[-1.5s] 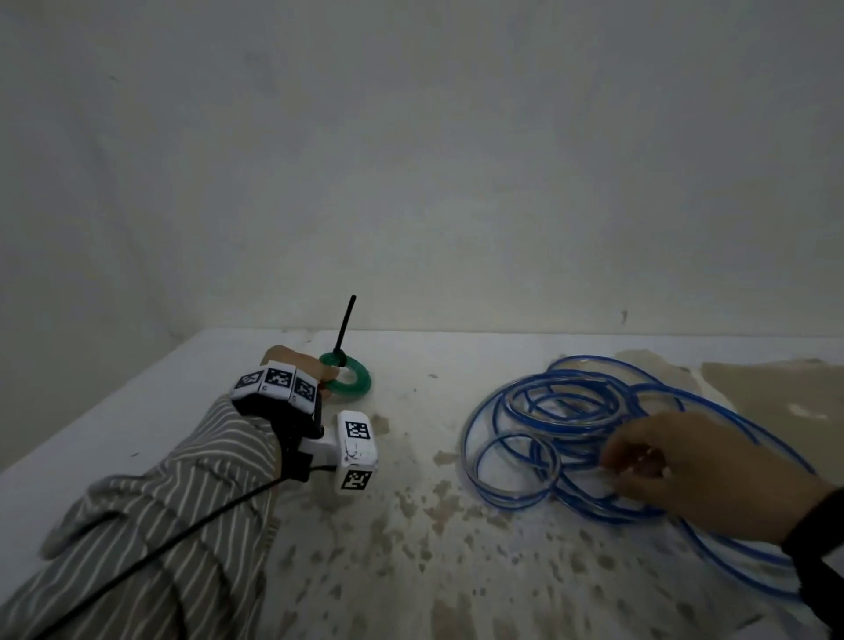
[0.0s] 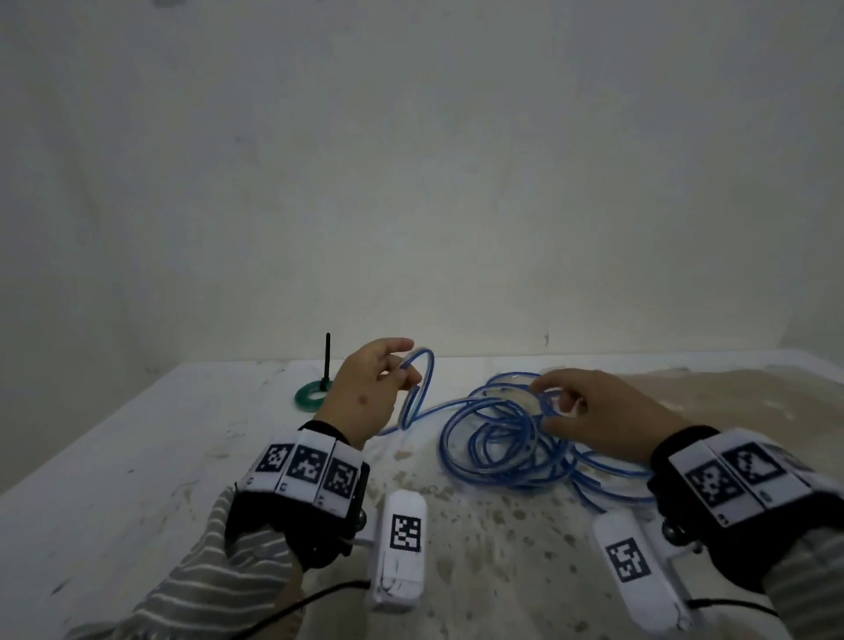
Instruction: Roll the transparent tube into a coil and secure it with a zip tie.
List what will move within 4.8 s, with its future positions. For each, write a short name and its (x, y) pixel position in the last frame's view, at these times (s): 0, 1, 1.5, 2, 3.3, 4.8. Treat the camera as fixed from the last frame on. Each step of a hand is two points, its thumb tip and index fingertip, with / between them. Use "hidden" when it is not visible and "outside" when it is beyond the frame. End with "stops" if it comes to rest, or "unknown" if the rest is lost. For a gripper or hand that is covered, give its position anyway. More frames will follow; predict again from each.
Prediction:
transparent tube: (435, 400) (428, 430) (444, 427) (484, 444) (494, 447) (473, 388)
left hand: (400, 365)/(416, 343) (437, 401)/(419, 367) (468, 403)/(462, 397) (448, 427)/(448, 435) (486, 414)/(491, 418) (476, 397)/(476, 415)
right hand: (532, 416)/(524, 392) (436, 438)/(438, 408) (453, 412)/(435, 401) (528, 371)/(514, 364) (519, 354)/(522, 361) (488, 354)/(470, 373)

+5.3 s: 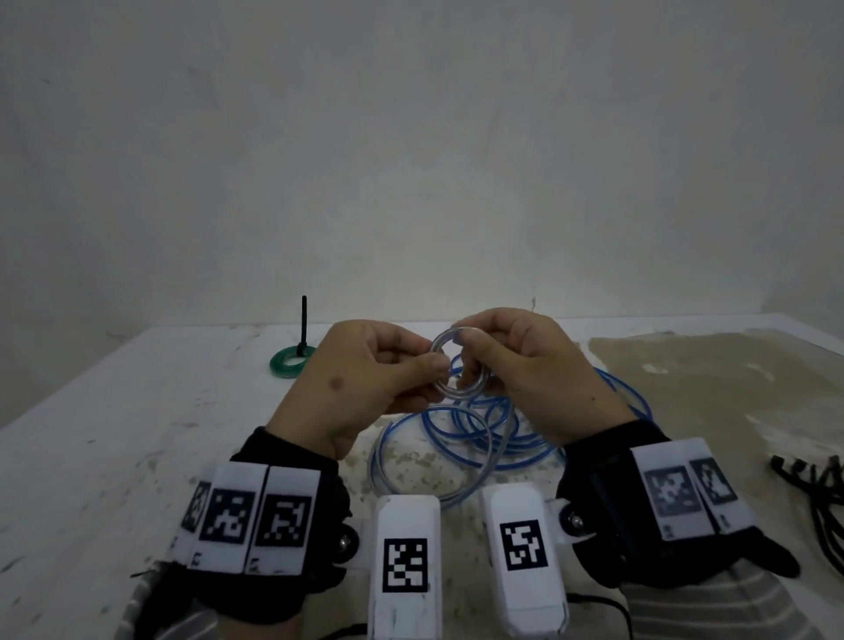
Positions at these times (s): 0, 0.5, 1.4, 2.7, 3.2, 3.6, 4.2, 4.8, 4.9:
transparent tube: (460, 367) (462, 379) (446, 349) (469, 381) (458, 410) (473, 451) (467, 435) (464, 439) (455, 424)
left hand: (450, 362)/(446, 362) (462, 359)/(455, 323) (436, 337)/(396, 279) (464, 385)/(465, 374) (446, 414)/(451, 415) (465, 445)/(468, 437) (480, 454)/(481, 438) (449, 423)/(454, 440) (445, 414)/(455, 436)
right hand: (456, 329)/(446, 336) (457, 324)/(453, 342) (465, 320)/(443, 346) (475, 332)/(476, 380) (480, 374)/(460, 413) (472, 394)/(484, 447) (479, 391)/(470, 433) (469, 388)/(454, 428) (480, 385)/(465, 432)

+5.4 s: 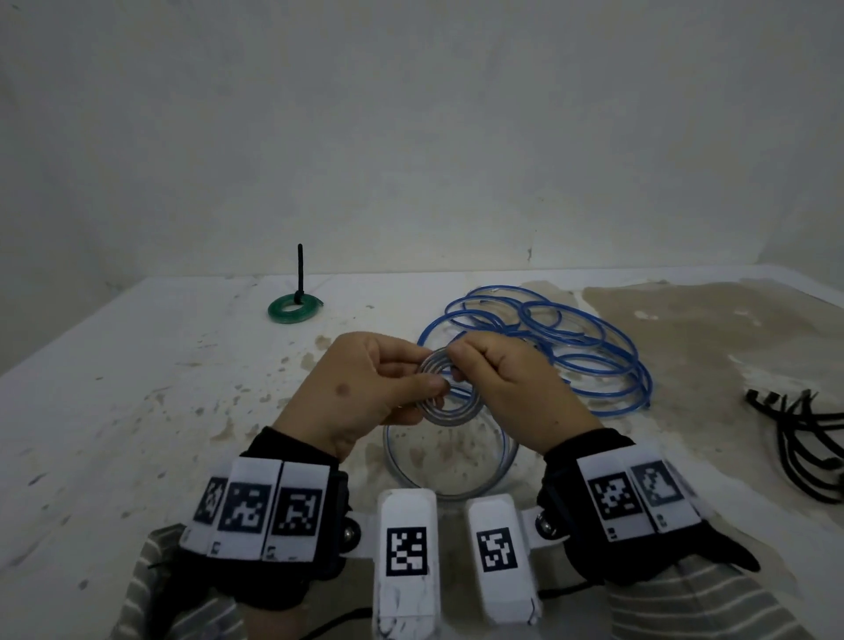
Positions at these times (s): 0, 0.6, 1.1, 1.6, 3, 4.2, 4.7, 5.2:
transparent tube: (450, 387) (451, 362) (444, 352) (447, 399) (436, 352) (461, 361) (458, 395) (457, 375)
left hand: (447, 378)/(450, 357) (446, 366)/(442, 357) (434, 348)/(435, 359) (436, 379)/(439, 358) (421, 339)/(425, 348) (455, 368)/(442, 328) (446, 381)/(450, 383) (454, 379)/(453, 371)
right hand: (448, 341)/(447, 374) (466, 321)/(462, 364) (466, 321)/(450, 356) (440, 354)/(446, 390) (459, 319)/(442, 360) (481, 315)/(459, 351) (449, 330)/(453, 373) (474, 322)/(467, 359)

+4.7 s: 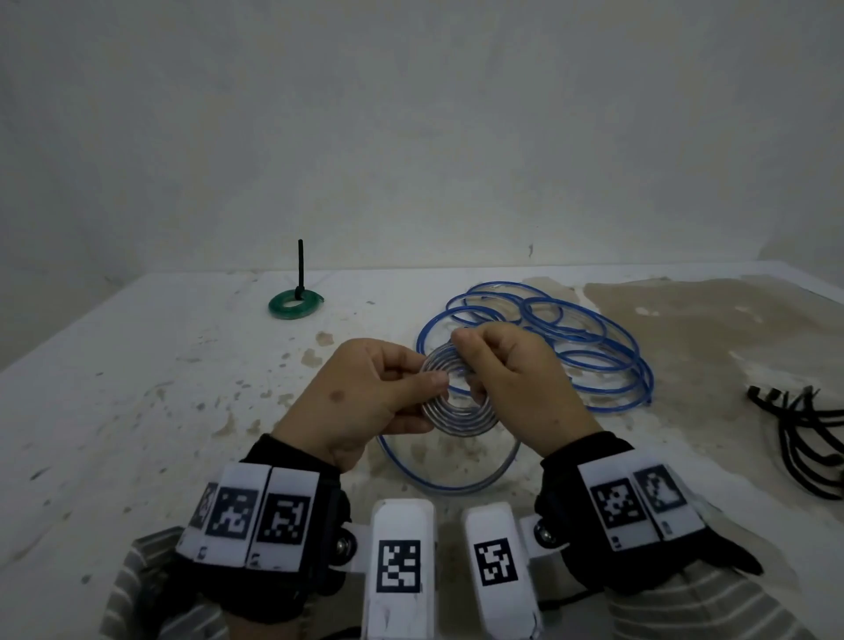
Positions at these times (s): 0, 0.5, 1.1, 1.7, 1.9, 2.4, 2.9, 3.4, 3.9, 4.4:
transparent tube: (460, 391) (459, 371) (441, 345) (444, 392) (445, 353) (461, 394) (438, 330) (449, 387) (438, 354) (434, 375)
left hand: (448, 377)/(452, 379) (456, 375)/(455, 366) (431, 355)/(427, 359) (438, 387)/(441, 377) (431, 360)/(431, 358) (455, 378)/(446, 331) (433, 334)/(402, 294) (452, 369)/(467, 364) (431, 340)/(437, 343) (405, 323)/(438, 322)
right hand: (451, 326)/(455, 369) (477, 318)/(469, 355) (464, 322)/(445, 346) (441, 347)/(449, 387) (460, 305)/(452, 357) (449, 334)/(453, 371) (475, 300)/(450, 336) (456, 332)/(453, 372) (457, 314)/(460, 366) (440, 337)/(464, 379)

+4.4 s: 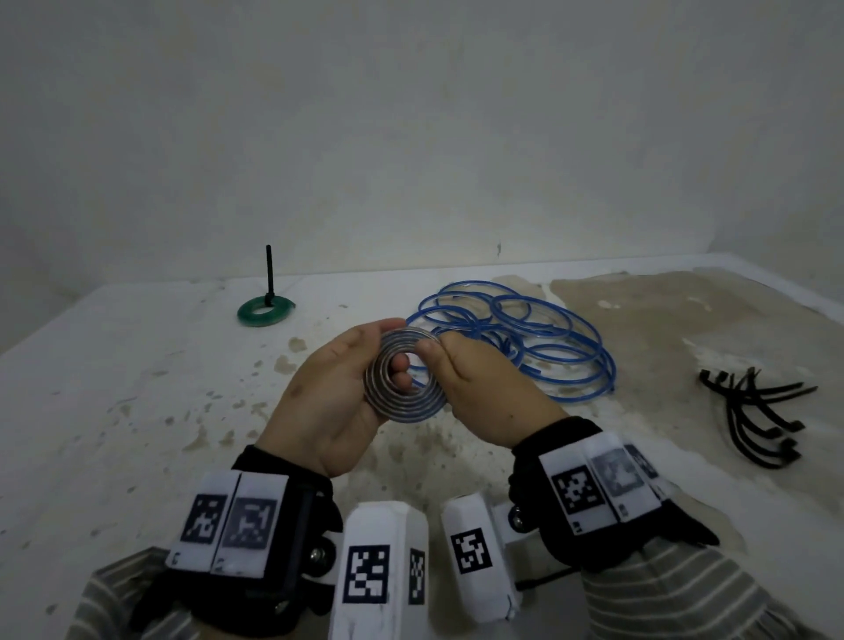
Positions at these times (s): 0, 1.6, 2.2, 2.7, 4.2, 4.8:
transparent tube: (407, 375) (410, 398) (379, 377) (372, 378) (365, 373) (367, 381)
black zip tie: hidden (766, 386) (422, 402) (384, 362) (382, 340) (381, 356)
left hand: (378, 325)/(410, 323) (391, 351)/(420, 354) (347, 334)/(376, 331) (343, 330)/(362, 350) (354, 314)/(373, 321) (365, 324)/(376, 333)
right hand: (412, 338)/(437, 377) (789, 361)/(826, 385) (458, 393)/(442, 399) (408, 342)/(402, 345) (379, 315)/(375, 301) (379, 323)/(374, 316)

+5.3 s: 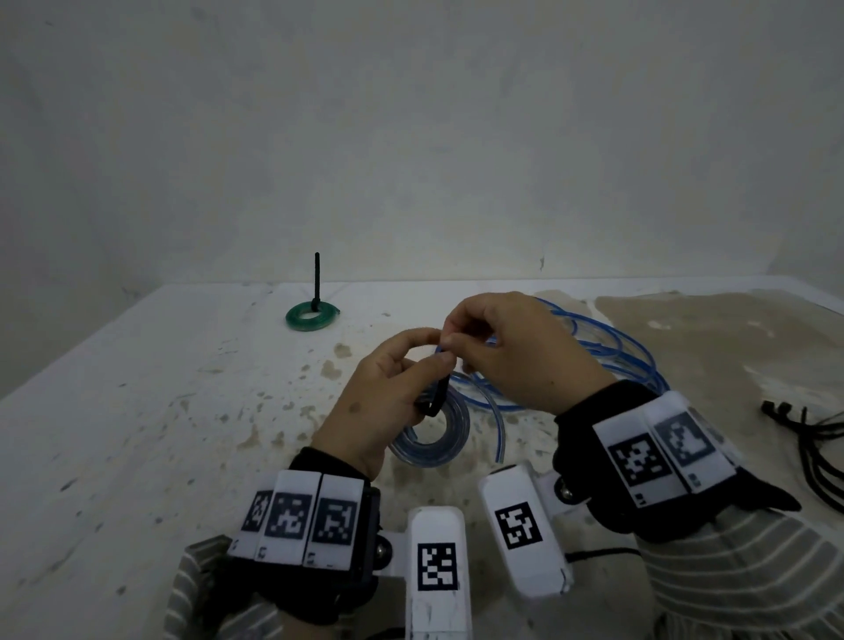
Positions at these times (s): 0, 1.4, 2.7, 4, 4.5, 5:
transparent tube: (430, 425) (432, 414) (451, 430) (434, 380) (286, 335) (252, 330)
black zip tie: (439, 391) (425, 334) (446, 324) (429, 310) (277, 286) (234, 296)
left hand: (448, 352)/(456, 343) (435, 350)/(442, 347) (453, 373)/(458, 383) (413, 376)/(418, 370) (277, 341)/(276, 345) (239, 326)/(226, 318)
right hand: (437, 330)/(439, 342) (436, 360)/(428, 353) (438, 310)/(434, 331) (443, 358)/(437, 373) (457, 358)/(482, 383) (473, 382)/(493, 379)

